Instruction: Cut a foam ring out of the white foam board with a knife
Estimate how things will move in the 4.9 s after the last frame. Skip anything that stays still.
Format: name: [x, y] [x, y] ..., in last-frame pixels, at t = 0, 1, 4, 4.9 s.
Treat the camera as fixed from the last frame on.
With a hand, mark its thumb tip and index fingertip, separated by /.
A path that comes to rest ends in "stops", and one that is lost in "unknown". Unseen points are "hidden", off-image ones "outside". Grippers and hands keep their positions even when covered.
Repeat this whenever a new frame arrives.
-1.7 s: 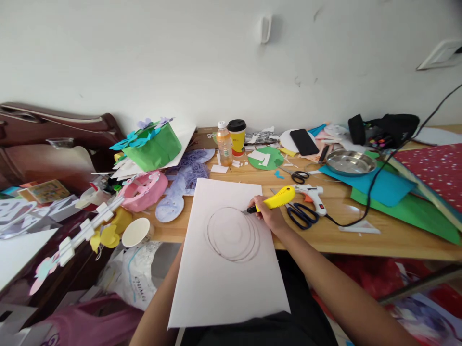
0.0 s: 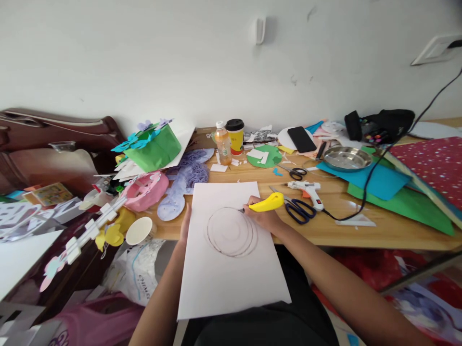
left hand: [197, 204]/[210, 203] [197, 208]/[210, 206] [207, 213]/[213, 206] [204, 216]/[213, 207]
right hand: [243, 207]/[252, 212] [243, 208]/[253, 210] [249, 199]/[257, 207] [258, 196]/[259, 208]

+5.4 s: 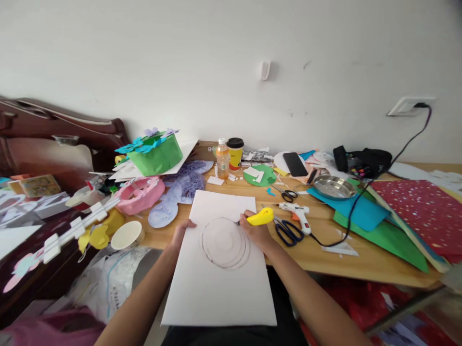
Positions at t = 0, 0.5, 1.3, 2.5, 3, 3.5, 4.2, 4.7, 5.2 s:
white foam board with drawn circles: [223, 258] [223, 257] hidden hidden hidden [223, 264] [216, 232] [213, 235] [207, 239]
yellow utility knife: [258, 218] [264, 217] [262, 218] [265, 215] [274, 222] [276, 221] [271, 328] [264, 317] [257, 304]
right hand: [240, 219]/[249, 228] [244, 214]/[250, 225] [243, 218]/[250, 225] [245, 217]/[256, 225] [254, 214]/[249, 224] [246, 218]/[247, 222] [260, 322]/[240, 278] unknown

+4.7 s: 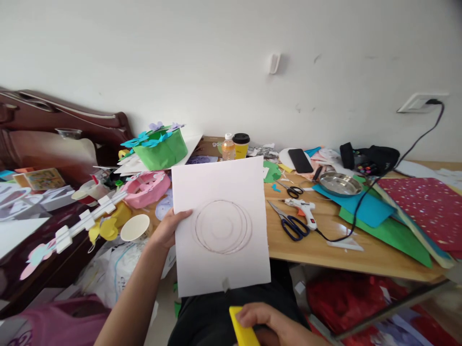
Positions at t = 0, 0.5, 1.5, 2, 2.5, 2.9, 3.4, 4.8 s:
yellow utility knife: [276, 300] [270, 288] [260, 228] [269, 230] [269, 228] [269, 226] [279, 233] [268, 224]
left hand: [193, 212]/[194, 200] [188, 221]/[190, 210] [187, 227]/[188, 216] [191, 231]/[193, 218] [192, 231]/[195, 216] [196, 228]/[198, 214] [199, 226]/[200, 214] [204, 215]/[209, 210]

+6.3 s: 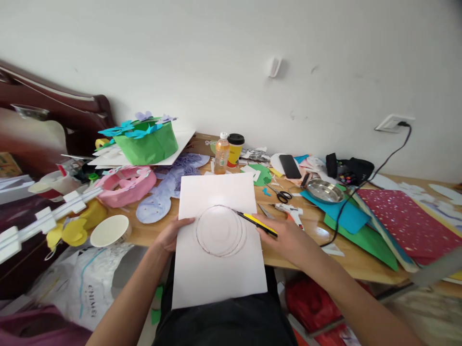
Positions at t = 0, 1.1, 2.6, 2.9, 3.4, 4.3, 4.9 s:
yellow utility knife: [257, 224] [255, 226] [259, 222] [264, 239] [280, 254] [259, 236] [259, 237]
right hand: [261, 229]/[249, 214] [260, 234]/[248, 217] [261, 227]/[248, 217] [268, 245]/[256, 228] [280, 257]/[269, 237] [262, 240]/[254, 226] [263, 242]/[255, 227]

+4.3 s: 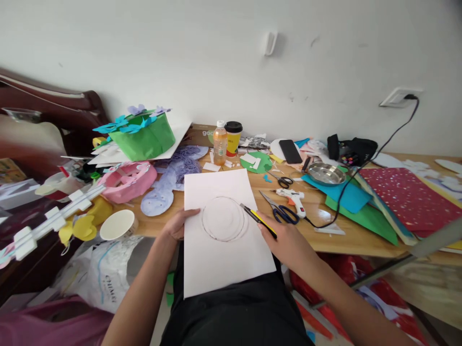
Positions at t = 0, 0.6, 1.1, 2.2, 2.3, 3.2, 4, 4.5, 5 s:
yellow utility knife: [260, 221] [260, 221] [263, 219] [261, 220] [260, 221] [256, 205] [251, 209] [256, 214] [253, 210]
left hand: [200, 213]/[205, 206] [202, 210]/[203, 205] [234, 216]/[234, 201] [235, 214]/[234, 201] [234, 214]/[234, 200] [240, 214]/[237, 199] [239, 217]/[227, 201] [237, 216]/[229, 201] [238, 216]/[231, 199]
right hand: [263, 224]/[254, 212] [264, 226]/[255, 213] [266, 223]/[258, 211] [264, 224]/[258, 213] [263, 226]/[258, 215] [259, 208]/[253, 200] [254, 214]/[249, 204] [259, 218]/[252, 209] [257, 214]/[251, 204]

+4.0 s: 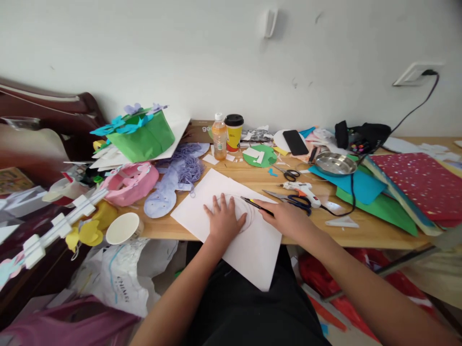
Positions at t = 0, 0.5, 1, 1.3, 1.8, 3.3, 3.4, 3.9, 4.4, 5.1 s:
yellow utility knife: [258, 207] [263, 212] [260, 208] [259, 203] [253, 198] [260, 203] [260, 204] [261, 210] [261, 213] [258, 217]
left hand: [246, 215]/[232, 199] [244, 214]/[234, 198] [245, 214]/[236, 197] [244, 214]/[236, 197] [243, 215]/[227, 197] [243, 214]/[238, 197] [243, 214]/[238, 197] [242, 213]/[242, 199] [242, 212]/[242, 200] unknown
right hand: [262, 211]/[256, 201] [267, 216]/[260, 206] [265, 211]/[258, 201] [264, 207]/[256, 198] [260, 203]/[249, 195] [266, 206]/[255, 200] [266, 208]/[255, 203] [265, 213]/[256, 205] [266, 215]/[257, 204] [262, 221]/[257, 211]

